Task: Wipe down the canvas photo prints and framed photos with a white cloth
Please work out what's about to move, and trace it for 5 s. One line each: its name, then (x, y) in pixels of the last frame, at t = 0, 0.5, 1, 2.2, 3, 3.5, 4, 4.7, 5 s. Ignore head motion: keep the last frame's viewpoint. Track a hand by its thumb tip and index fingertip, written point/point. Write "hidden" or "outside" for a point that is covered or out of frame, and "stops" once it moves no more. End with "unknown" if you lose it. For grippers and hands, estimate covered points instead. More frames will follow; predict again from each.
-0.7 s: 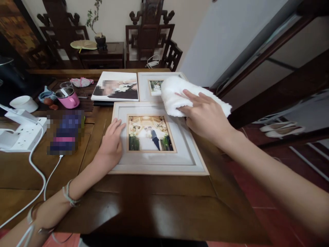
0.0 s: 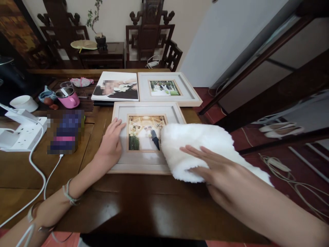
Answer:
white fluffy cloth: (200, 150) (183, 110) (202, 171) (185, 114) (147, 111) (168, 104) (200, 150) (183, 118) (198, 167)
right hand: (211, 175)/(186, 171) (186, 128)/(167, 123) (205, 206)/(185, 204) (188, 133)/(171, 130) (153, 134)/(134, 127) (169, 118)/(153, 117) (208, 171)/(177, 169) (180, 137)/(165, 132) (207, 195)/(175, 187)

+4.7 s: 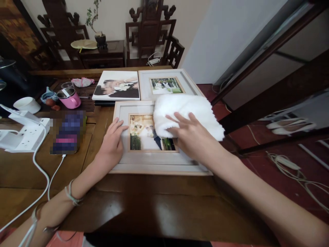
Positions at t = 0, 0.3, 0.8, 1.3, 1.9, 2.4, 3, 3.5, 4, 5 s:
white fluffy cloth: (185, 116) (201, 166) (176, 104) (188, 164) (169, 115) (167, 155) (165, 125) (162, 126) (160, 132) (147, 134)
left hand: (118, 137)/(129, 129) (118, 137)/(129, 129) (118, 137)/(128, 128) (119, 138)/(128, 127) (119, 138)/(128, 127) (119, 138)/(128, 127) (119, 139)/(128, 127) (119, 139)/(129, 126) (119, 139)/(128, 125) (123, 132)/(127, 117)
right hand: (182, 136)/(166, 131) (211, 195)/(178, 187) (169, 125)/(157, 115) (196, 195)/(164, 186) (163, 135)/(149, 127) (171, 188)/(142, 177) (165, 149)/(144, 143) (165, 148)/(142, 143) (160, 155)/(139, 152) (134, 160)/(128, 155)

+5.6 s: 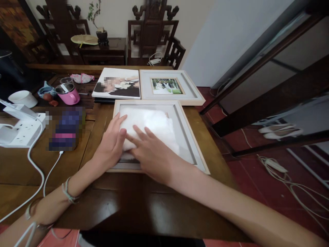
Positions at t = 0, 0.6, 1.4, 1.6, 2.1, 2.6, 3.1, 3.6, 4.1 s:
white fluffy cloth: (148, 132) (185, 148) (177, 167) (155, 170) (202, 164) (165, 162) (202, 149) (200, 144) (185, 145)
left hand: (124, 128)/(128, 117) (121, 135)/(128, 124) (118, 135)/(128, 123) stops
right hand: (136, 156)/(128, 152) (178, 176)/(158, 172) (153, 193)/(152, 193) (131, 202)/(137, 207) (215, 196)/(185, 198) (164, 189)/(161, 204) (215, 175)/(189, 175) (207, 165)/(186, 168) (189, 170)/(166, 166)

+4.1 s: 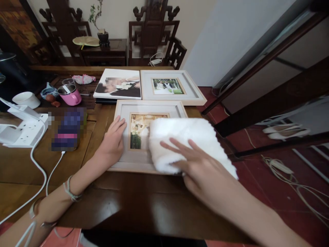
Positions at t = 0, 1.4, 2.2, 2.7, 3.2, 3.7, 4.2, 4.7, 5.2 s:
white fluffy cloth: (186, 145) (198, 123) (184, 108) (180, 107) (175, 106) (187, 154) (174, 84) (175, 119) (178, 137)
right hand: (190, 170)/(167, 167) (200, 144)/(178, 144) (179, 127)/(164, 121) unknown

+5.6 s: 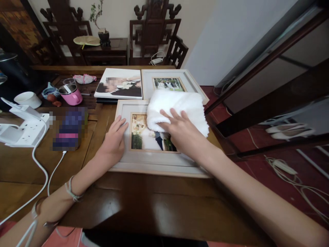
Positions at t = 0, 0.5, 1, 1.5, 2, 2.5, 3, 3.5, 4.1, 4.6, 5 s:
white fluffy cloth: (176, 112) (185, 160) (173, 116) (177, 150) (173, 121) (177, 153) (178, 128) (174, 143) (173, 116) (176, 156) (169, 123)
right hand: (176, 131)/(157, 123) (194, 183)/(165, 181) (177, 136)/(154, 128) (193, 173)/(157, 167) (180, 142)/(155, 133) (195, 179)/(160, 173) (187, 150)/(160, 141) (186, 168)/(158, 163) (176, 137)/(156, 129) (188, 181)/(159, 179) (175, 145)/(152, 138)

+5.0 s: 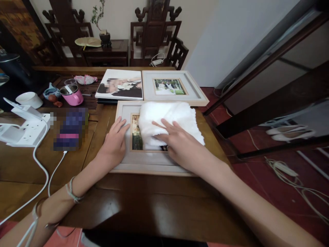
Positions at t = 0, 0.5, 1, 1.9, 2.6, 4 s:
white fluffy cloth: (169, 123) (176, 151) (170, 132) (171, 133) (173, 141) (170, 152)
right hand: (175, 145)/(152, 139) (183, 172)/(158, 168) (178, 156)/(154, 150) (179, 156)/(154, 149) (183, 166)/(156, 161) (177, 179)/(152, 175)

